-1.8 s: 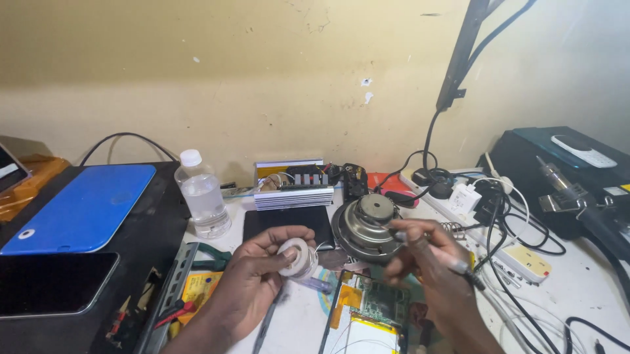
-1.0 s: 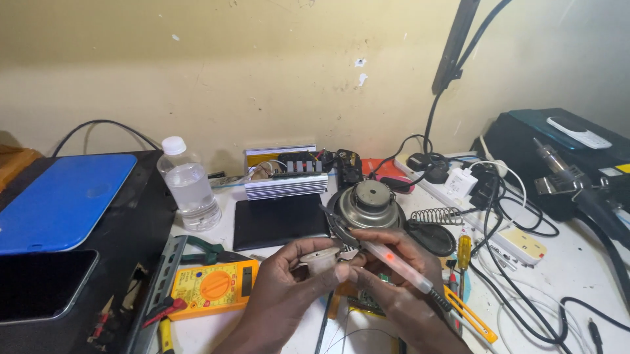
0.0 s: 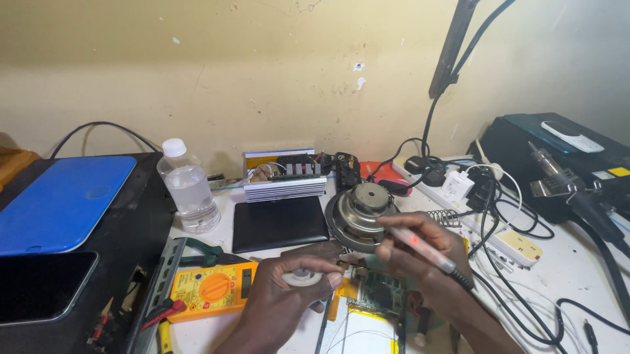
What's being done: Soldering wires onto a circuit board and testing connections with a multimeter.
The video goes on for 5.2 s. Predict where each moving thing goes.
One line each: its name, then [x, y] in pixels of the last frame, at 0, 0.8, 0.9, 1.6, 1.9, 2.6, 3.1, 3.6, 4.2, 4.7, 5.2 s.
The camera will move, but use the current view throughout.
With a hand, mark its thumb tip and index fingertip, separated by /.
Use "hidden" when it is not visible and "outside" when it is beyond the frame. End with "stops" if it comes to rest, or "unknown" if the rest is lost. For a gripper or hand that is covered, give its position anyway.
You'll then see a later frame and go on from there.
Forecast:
white solder wire spool: [302, 278] [333, 298] [334, 300] [329, 304] [329, 304] [328, 304] [328, 304] [326, 301] [326, 299] [312, 290] [298, 282]
soldering iron with translucent handle: [415, 242] [484, 249] [474, 254] [460, 269] [458, 269] [455, 268] [455, 269] [457, 266] [454, 264] [496, 252] [424, 282]
left hand: [342, 277]/[342, 274] [345, 306]/[359, 300] [351, 317]/[360, 302] [320, 323]/[351, 309] [334, 330]/[351, 310] [324, 330]/[349, 309] [327, 330]/[350, 308] [331, 321]/[351, 302] [337, 316]/[350, 298] [340, 285]/[341, 254] [355, 346]/[344, 335]
right hand: [379, 253]/[379, 228] [466, 241]/[471, 251] [453, 251]/[457, 261] [437, 264]/[448, 271] [435, 265]/[443, 276] [433, 268]/[434, 279] [431, 270]/[433, 279] [435, 268]/[433, 276] [434, 266]/[432, 275] [477, 248]/[470, 255] [396, 292]/[385, 273]

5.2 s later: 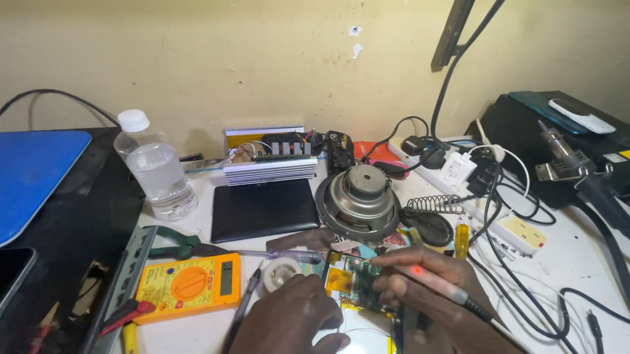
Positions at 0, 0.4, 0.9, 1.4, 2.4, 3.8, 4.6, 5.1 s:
soldering iron with translucent handle: [421, 273] [490, 249] [428, 271] [446, 270] [392, 295] [390, 293] [451, 276] [453, 284]
opened tablet with green circuit board and battery: [360, 313] [360, 313] [360, 313] [359, 309] [332, 301] [336, 315] [343, 317] [345, 318]
left hand: [344, 343]/[332, 330] [366, 334]/[360, 331] [336, 292]/[337, 287] [327, 308]/[331, 307] [334, 289]/[328, 290] [342, 306]/[342, 310] [334, 306]/[334, 312] [334, 305]/[335, 310]
right hand: [390, 286]/[377, 263] [467, 231]/[436, 228] [382, 277]/[380, 249] [399, 303]/[398, 259] [360, 339]/[354, 287] [375, 295]/[355, 285] [446, 282]/[432, 275] [436, 289]/[424, 285]

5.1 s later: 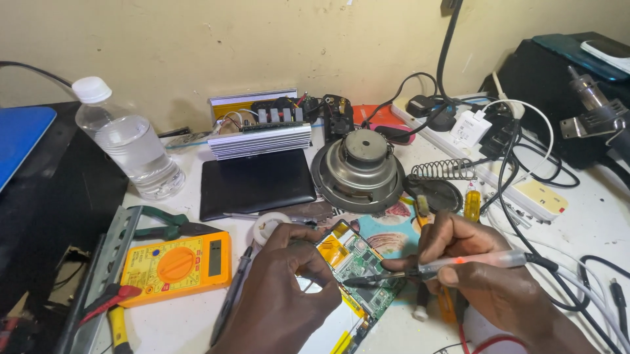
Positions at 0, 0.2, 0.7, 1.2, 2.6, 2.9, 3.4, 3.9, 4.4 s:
soldering iron with translucent handle: [463, 262] [460, 265] [462, 274] [469, 267] [468, 276] [470, 281] [472, 281] [473, 281] [491, 198]
right hand: [443, 268]/[430, 262] [442, 269]/[427, 265] [440, 287]/[426, 279] [448, 279]/[433, 266] [449, 284]/[429, 275] [449, 292]/[433, 287] [450, 300]/[430, 291] [451, 297]/[431, 288] [460, 202]/[459, 179]

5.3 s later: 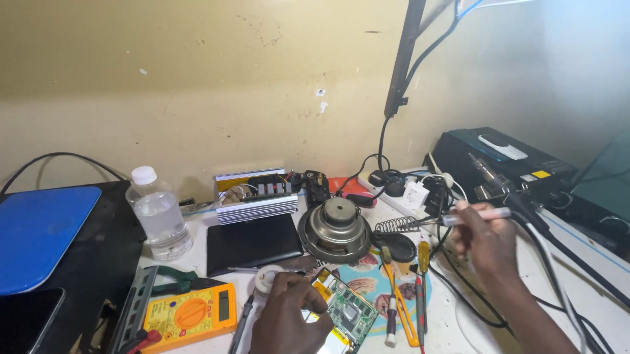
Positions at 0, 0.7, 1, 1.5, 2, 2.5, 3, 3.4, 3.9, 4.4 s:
soldering iron with translucent handle: [474, 216] [453, 239] stops
opened tablet with green circuit board and battery: [332, 325] [330, 319] [333, 319] [342, 315] stops
purple precision screwdriver with white cap: [392, 321] [391, 260] [391, 233] [345, 217] [379, 277] [383, 283] [384, 243] [376, 264] [375, 262] [385, 259]
left hand: [325, 320]/[322, 315] [306, 296]/[310, 270] [310, 289]/[310, 283] [300, 297]/[300, 273] [323, 282]/[327, 273] [325, 276]/[332, 281] [306, 269]/[312, 267] [304, 268]/[311, 265] [306, 269]/[312, 264] [328, 299]/[320, 281]
right hand: [462, 206]/[455, 220] [398, 293]/[383, 283] [364, 220]/[360, 222] [350, 228]/[338, 215] [333, 266]/[331, 266] [335, 273]/[329, 270] [355, 244]/[342, 232] [342, 267]/[338, 262] [339, 266]/[337, 261] [359, 256]/[357, 255]

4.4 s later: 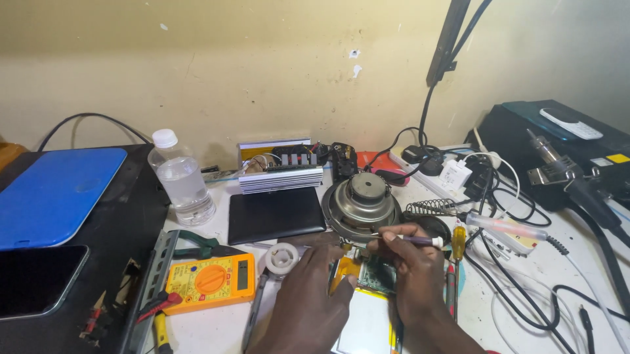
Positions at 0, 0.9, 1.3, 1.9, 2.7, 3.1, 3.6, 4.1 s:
opened tablet with green circuit board and battery: [366, 296] [358, 293] [333, 280] [324, 271] stops
purple precision screwdriver with white cap: [417, 241] [441, 230] [425, 232] [426, 236] [412, 246] [411, 247] [406, 249] [408, 243]
left hand: [351, 278]/[343, 258] [347, 263]/[341, 248] [334, 254]/[303, 242] [328, 249]/[301, 235] [324, 246]/[296, 234] [327, 250]/[296, 233] [327, 248]/[297, 233] [323, 245]/[294, 235]
right hand: [387, 235]/[386, 234] [421, 225]/[410, 226] [397, 227]/[398, 227] [395, 231]/[396, 228] [385, 241]/[386, 244] [384, 244]/[385, 244] [380, 244]/[382, 243] [377, 243]/[384, 240]

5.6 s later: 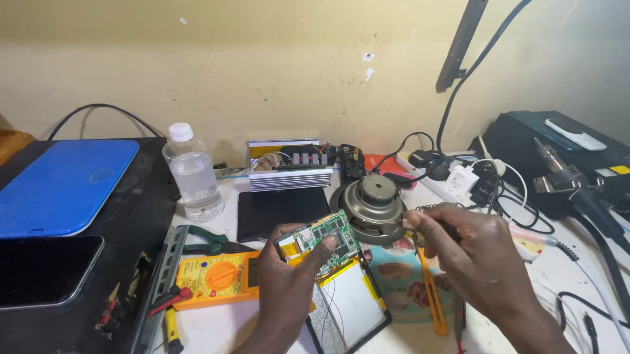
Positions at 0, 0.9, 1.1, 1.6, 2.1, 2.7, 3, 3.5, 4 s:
opened tablet with green circuit board and battery: [334, 276] [338, 272] [337, 271] [357, 296] stops
purple precision screwdriver with white cap: [443, 229] [421, 247] [422, 246] [442, 213] [383, 181] [382, 184] [393, 188] [374, 233] [379, 237]
left hand: [333, 239]/[310, 234] [333, 243]/[314, 240] [329, 241]/[309, 239] [360, 267]/[337, 245] [354, 272]/[336, 250] [334, 262]/[337, 245] [326, 231]/[352, 234] [337, 248]/[346, 239] [335, 250]/[341, 252]
right hand: [414, 218]/[411, 234] [409, 251]/[406, 250] [405, 250]/[403, 247] [418, 207]/[416, 198] [378, 193]/[362, 174] [373, 191]/[365, 173] [367, 192]/[368, 176] [344, 242]/[350, 225] [345, 254]/[354, 232]

